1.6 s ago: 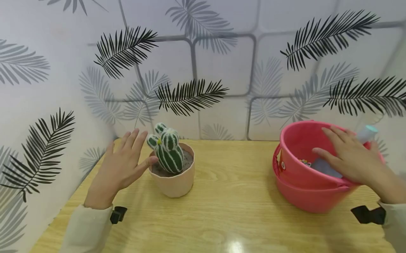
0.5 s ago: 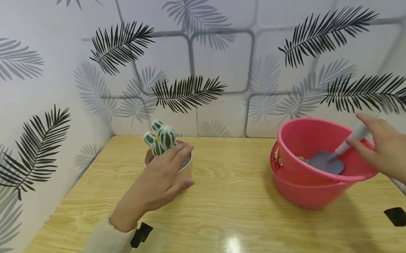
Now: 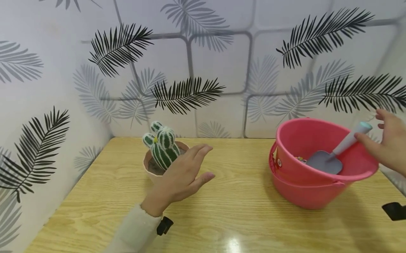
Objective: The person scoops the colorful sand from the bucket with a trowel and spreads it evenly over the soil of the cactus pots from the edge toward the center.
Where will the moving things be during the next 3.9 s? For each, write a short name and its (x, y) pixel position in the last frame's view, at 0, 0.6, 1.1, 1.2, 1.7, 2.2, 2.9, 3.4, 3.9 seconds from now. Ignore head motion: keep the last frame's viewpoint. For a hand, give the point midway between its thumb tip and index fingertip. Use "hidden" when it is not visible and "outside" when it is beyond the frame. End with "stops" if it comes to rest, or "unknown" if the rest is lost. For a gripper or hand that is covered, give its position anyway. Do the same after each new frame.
light blue trowel: (335, 153) (335, 152) (332, 154) (332, 154) (330, 154) (329, 154) (331, 156) (328, 160) hidden
left hand: (215, 156) (238, 143) (257, 140) (260, 141) (274, 135) (281, 139) stops
right hand: (357, 121) (353, 119) (328, 123) unknown

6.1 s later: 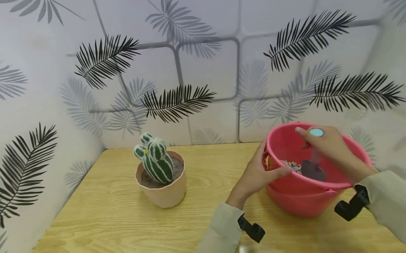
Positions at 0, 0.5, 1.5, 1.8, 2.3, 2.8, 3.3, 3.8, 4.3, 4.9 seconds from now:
light blue trowel: (315, 160) (304, 162) (300, 162) (301, 163) (304, 158) (309, 156) (313, 153) (319, 150) (325, 148) (327, 150)
right hand: (292, 137) (288, 136) (293, 130) (304, 129) (324, 122) (340, 124) (349, 125) (360, 126) (367, 124) (370, 127)

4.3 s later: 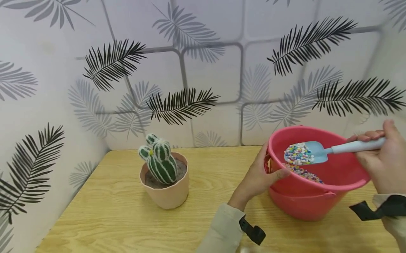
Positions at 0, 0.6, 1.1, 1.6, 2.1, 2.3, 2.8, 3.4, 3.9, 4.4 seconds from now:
light blue trowel: (329, 151) (330, 152) (330, 152) (332, 152) (329, 150) (327, 149) (321, 146) (310, 145) (302, 145) (291, 143)
left hand: (276, 150) (275, 150) (276, 151) (274, 153) (267, 157) (261, 157) (244, 157) (231, 160) (218, 161) (210, 164)
right hand: (370, 127) (373, 130) (373, 129) (375, 131) (374, 131) (372, 130) (367, 129) (356, 127) (348, 125) (337, 122)

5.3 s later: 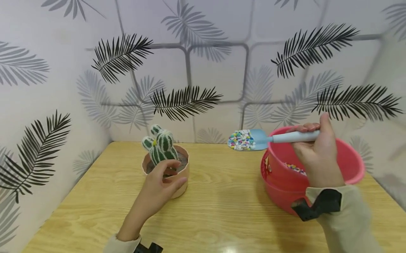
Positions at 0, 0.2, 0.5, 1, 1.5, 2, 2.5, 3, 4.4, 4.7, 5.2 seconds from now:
light blue trowel: (270, 139) (264, 140) (254, 140) (243, 144) (234, 147) (226, 153) (219, 157) (216, 159) (212, 161) stops
left hand: (186, 168) (181, 169) (169, 170) (155, 169) (148, 164) (149, 159) (153, 159) (152, 161) (155, 167) stops
right hand: (313, 120) (307, 119) (296, 119) (284, 122) (274, 125) (264, 130) (255, 135) (251, 139) (243, 139) (241, 139) (241, 136)

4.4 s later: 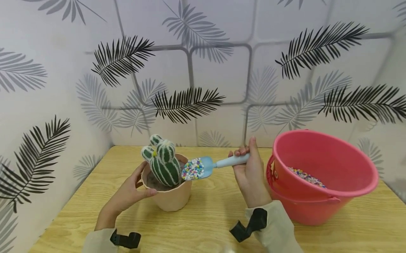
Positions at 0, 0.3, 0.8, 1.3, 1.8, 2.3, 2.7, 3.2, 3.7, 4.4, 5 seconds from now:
light blue trowel: (214, 165) (214, 165) (213, 164) (211, 162) (211, 163) (210, 161) (210, 161) (208, 158) stops
right hand: (247, 142) (244, 142) (244, 139) (241, 137) (239, 135) (238, 132) (237, 132) (235, 129) (232, 124) stops

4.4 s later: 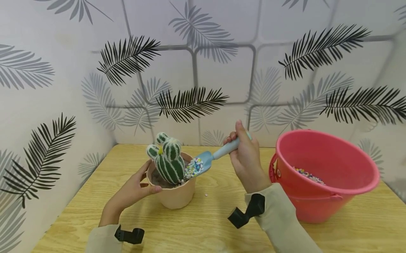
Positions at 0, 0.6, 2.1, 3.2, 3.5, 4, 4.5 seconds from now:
right hand: (237, 125) (235, 125) (234, 124) (222, 127) stops

